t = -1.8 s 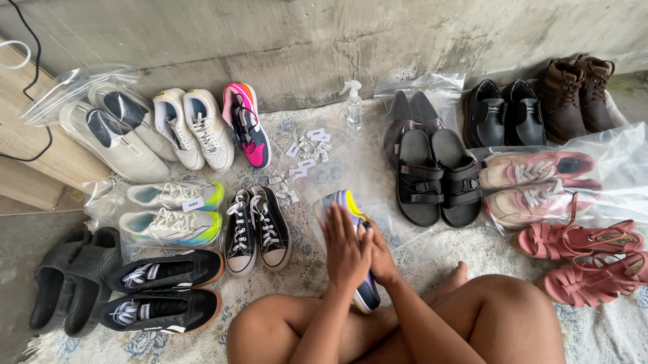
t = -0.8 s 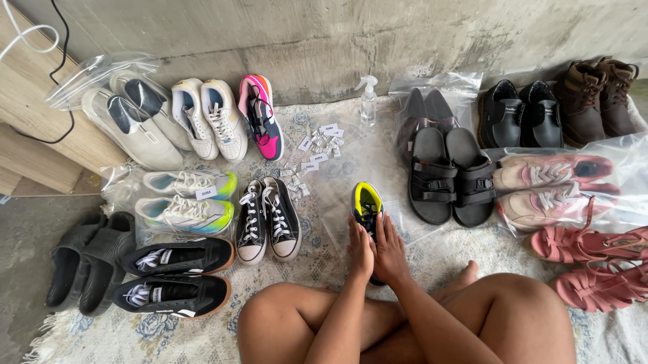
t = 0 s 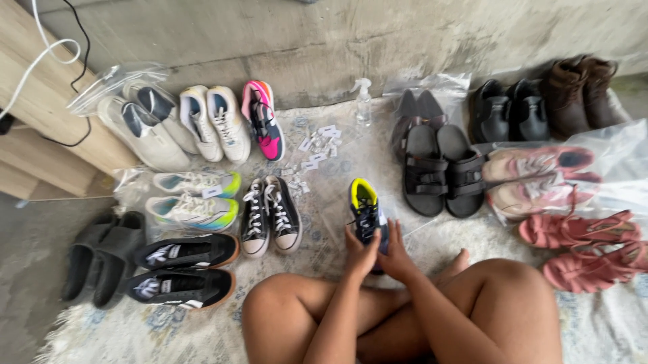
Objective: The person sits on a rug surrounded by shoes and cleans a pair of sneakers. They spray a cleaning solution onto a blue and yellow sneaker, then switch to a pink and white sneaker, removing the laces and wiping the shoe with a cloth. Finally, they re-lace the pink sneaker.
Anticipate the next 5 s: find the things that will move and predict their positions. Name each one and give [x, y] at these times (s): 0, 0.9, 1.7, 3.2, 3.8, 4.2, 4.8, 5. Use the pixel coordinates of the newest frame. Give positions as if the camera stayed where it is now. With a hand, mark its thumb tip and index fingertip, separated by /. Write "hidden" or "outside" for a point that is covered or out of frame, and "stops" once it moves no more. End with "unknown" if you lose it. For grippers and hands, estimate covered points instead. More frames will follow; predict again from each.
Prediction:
clear spray bottle: [363, 103] [363, 103] [363, 103] [363, 103] [368, 109] [380, 126] [393, 221] [405, 223]
left hand: [378, 228]/[346, 226] [365, 221]/[350, 208] [374, 229]/[342, 221] [387, 230]/[354, 213] [393, 220]/[352, 203] [398, 235]/[353, 212] [384, 229]/[345, 212] [380, 230]/[344, 212]
right hand: [372, 252]/[389, 218] [368, 224]/[376, 206] [373, 222]/[376, 225] [358, 101]/[381, 89] [356, 107]/[363, 102] [370, 123]/[373, 122] [378, 221]/[375, 214] [380, 209]/[382, 210]

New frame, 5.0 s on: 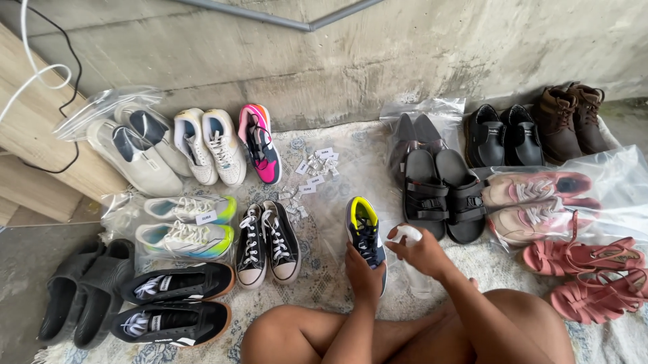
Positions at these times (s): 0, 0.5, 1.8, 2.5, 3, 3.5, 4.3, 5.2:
purple, navy and yellow sneaker: [366, 241] [371, 236] [366, 260] [369, 258] [370, 258] [369, 250] [368, 248] [365, 240]
clear spray bottle: [413, 258] [419, 214] [431, 249] [417, 223] [413, 228] [400, 217] [405, 230] [409, 222]
left hand: [384, 260]/[347, 241] [389, 261]/[352, 241] [378, 253]/[360, 223] [377, 252]/[365, 237] [373, 247]/[364, 241] [382, 244]/[340, 218] [377, 241]/[355, 222] [374, 232]/[367, 222]
right hand: [387, 243]/[389, 243] [392, 215]/[413, 197] [400, 243]/[407, 241] [390, 226]/[404, 207] [381, 232]/[386, 223] [386, 198]/[384, 213] [386, 230]/[410, 228] [392, 219]/[408, 199]

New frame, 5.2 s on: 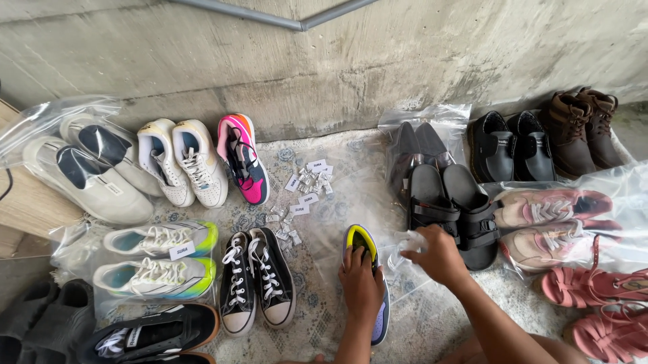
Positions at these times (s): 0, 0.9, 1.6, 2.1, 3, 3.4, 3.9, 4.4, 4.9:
purple, navy and yellow sneaker: [369, 275] [367, 265] [365, 261] [370, 275] [367, 277] [371, 273] [371, 276] [369, 285] [366, 268]
clear spray bottle: [418, 255] [372, 141] stops
left hand: [379, 267]/[370, 253] [390, 264]/[380, 267] [385, 260]/[375, 262] [379, 258]/[373, 247] [368, 291]/[348, 265] [374, 288]/[363, 268] [377, 295]/[361, 269] [388, 300]/[348, 277] [381, 291]/[342, 267]
right hand: [401, 254]/[416, 228] [374, 132]/[377, 115] [378, 134]/[385, 100] [372, 223]/[372, 207] [377, 293]/[381, 267] [388, 294]/[386, 267] [390, 296]/[387, 270] [377, 291]/[385, 270] [372, 286]/[385, 255]

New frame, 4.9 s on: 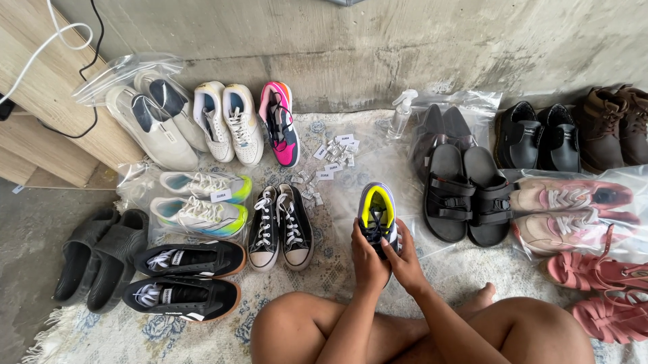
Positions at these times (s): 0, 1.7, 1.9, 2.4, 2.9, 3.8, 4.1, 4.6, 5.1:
purple, navy and yellow sneaker: [378, 224] [312, 113] [312, 113] [314, 118] stops
pink, navy and white sneaker: [279, 124] [279, 124] [279, 124] [279, 124] [279, 124] [281, 123] [281, 122] [273, 118] [378, 215]
black shoelace: [277, 121] [277, 121] [277, 121] [277, 121] [277, 121] [281, 118] [280, 120] [273, 114] [383, 211]
left hand: [389, 245]/[357, 220] [327, 124]/[294, 114] [326, 128]/[291, 116] [344, 205]/[333, 197] [358, 205]/[351, 202] [293, 118]/[275, 104] [290, 119]/[271, 105] [288, 108]/[266, 106] [395, 214]/[376, 197]
right hand: [381, 236]/[396, 214] [368, 261]/[367, 255] [371, 251]/[366, 245] [368, 237]/[363, 231] [386, 239]/[381, 229] [386, 217]/[380, 215] [387, 214]/[382, 211] [389, 212]/[385, 209] [408, 213]/[400, 197]

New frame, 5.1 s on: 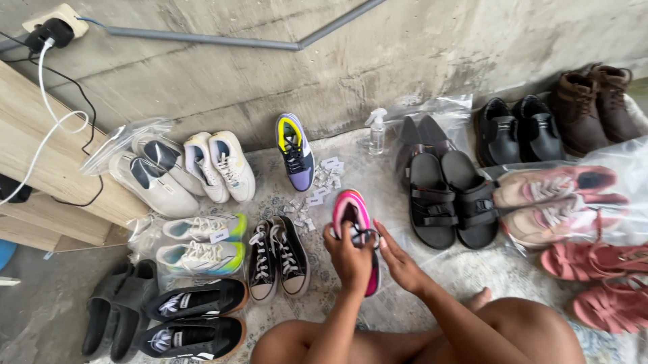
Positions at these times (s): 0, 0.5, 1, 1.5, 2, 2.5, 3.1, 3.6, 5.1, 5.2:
pink, navy and white sneaker: [357, 241] [378, 261] [378, 262] [380, 263] [382, 262] [379, 260] [379, 260] [381, 261] stops
black shoelace: [361, 237] [376, 250] [376, 248] [375, 247] [373, 248] [376, 246] [374, 246] [376, 249] [392, 271] [392, 273]
left hand: [374, 238]/[353, 225] [387, 254]/[368, 232] [372, 253]/[355, 241] [375, 257]/[359, 248] [370, 259]/[361, 250] [368, 255]/[360, 245] [379, 259]/[363, 245] [373, 258]/[372, 260] [404, 262]/[408, 272] [383, 252]/[390, 271]
right hand: [380, 238]/[374, 221] [382, 242]/[381, 223] [376, 261]/[393, 238] [376, 250]/[378, 223] [376, 240]/[376, 233] [379, 236]/[376, 232] [387, 238]/[380, 221] [390, 237]/[379, 222] [387, 250]/[381, 242] [386, 254]/[383, 246]

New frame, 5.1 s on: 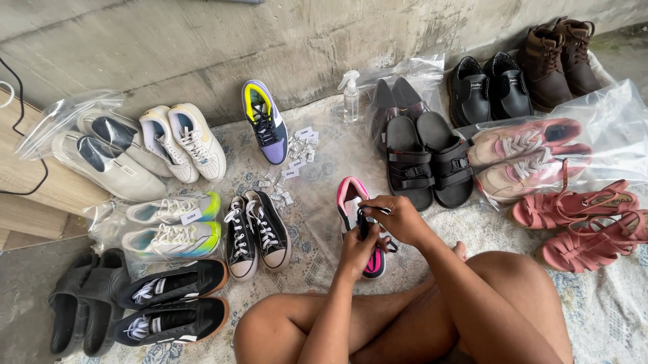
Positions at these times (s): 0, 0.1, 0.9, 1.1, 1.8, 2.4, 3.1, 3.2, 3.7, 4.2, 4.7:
black shoelace: [372, 231] [372, 233] [326, 226] [330, 218] [319, 217] stops
left hand: [383, 223]/[387, 233] [362, 215]/[370, 234] [315, 206]/[321, 226] [325, 208]/[323, 208] [354, 219]/[339, 213] [352, 214]/[345, 193] [357, 232]/[370, 215] [355, 223]/[368, 218] [356, 223]/[363, 221] [356, 218]/[363, 219] [350, 218]/[360, 200]
right hand: [365, 212]/[359, 205] [364, 217]/[361, 209] [364, 232]/[357, 210] [365, 226]/[360, 205] [357, 219]/[368, 202] [368, 197]/[375, 175] [377, 224]/[359, 208] [380, 224]/[354, 215] [355, 224]/[352, 211] [363, 217]/[352, 211] [375, 209]/[353, 210]

